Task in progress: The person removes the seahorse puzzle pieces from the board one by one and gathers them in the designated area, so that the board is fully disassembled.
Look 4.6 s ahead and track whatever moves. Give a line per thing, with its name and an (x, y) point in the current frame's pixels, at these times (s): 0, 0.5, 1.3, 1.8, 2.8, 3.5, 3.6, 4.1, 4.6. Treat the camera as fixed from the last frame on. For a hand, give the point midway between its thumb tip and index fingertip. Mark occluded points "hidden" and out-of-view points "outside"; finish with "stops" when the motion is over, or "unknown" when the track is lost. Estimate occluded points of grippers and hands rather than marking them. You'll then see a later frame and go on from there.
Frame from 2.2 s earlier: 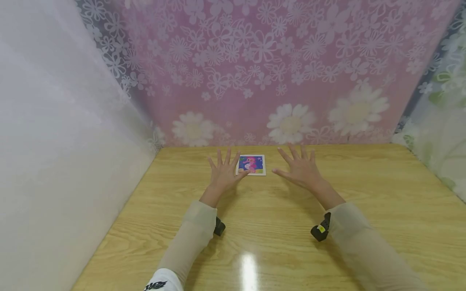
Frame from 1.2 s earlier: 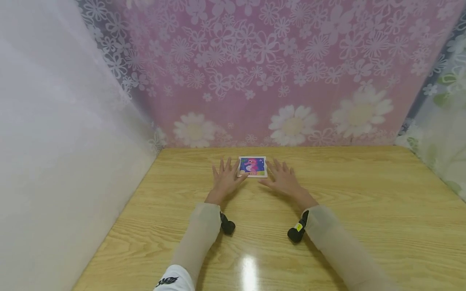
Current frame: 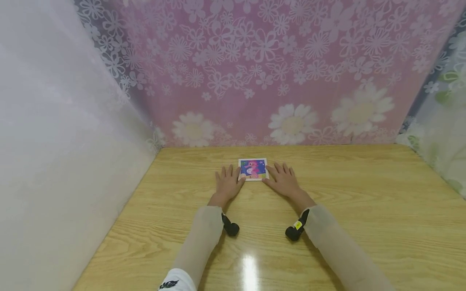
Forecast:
white-framed seahorse puzzle board: (253, 169) (255, 174) (259, 180) (261, 183) (266, 189) (268, 193) (269, 193) (271, 195) (273, 199)
right hand: (270, 172) (272, 177) (276, 184) (279, 187) (284, 194) (287, 198) (287, 198) (290, 201) (292, 204)

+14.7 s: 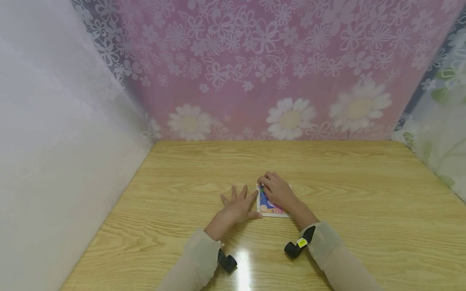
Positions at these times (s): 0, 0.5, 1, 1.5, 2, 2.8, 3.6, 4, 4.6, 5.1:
blue and green corner puzzle piece: (262, 190) (262, 190) (262, 190) (264, 190) (264, 189) (264, 189) (266, 184) (282, 178) (307, 179) (314, 184)
right hand: (265, 185) (266, 185) (266, 186) (267, 189) (268, 188) (269, 186) (270, 180) (285, 174) (310, 174) (317, 178)

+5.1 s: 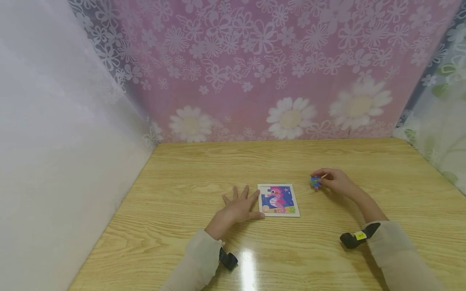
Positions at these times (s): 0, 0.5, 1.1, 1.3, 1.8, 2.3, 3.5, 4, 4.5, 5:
right hand: (318, 177) (321, 179) (320, 181) (320, 182) (321, 183) (321, 184) (322, 182) (307, 178) (281, 188) (277, 192)

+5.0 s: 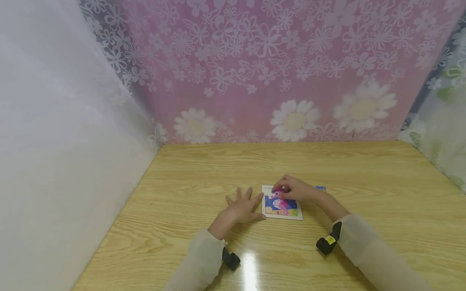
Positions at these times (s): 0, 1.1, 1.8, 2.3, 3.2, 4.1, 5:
pink seahorse head puzzle piece: (279, 193) (279, 193) (279, 192) (279, 190) (280, 190) (302, 184) (333, 185)
right hand: (280, 194) (281, 192) (285, 192) (283, 187) (283, 187) (305, 180) (334, 180)

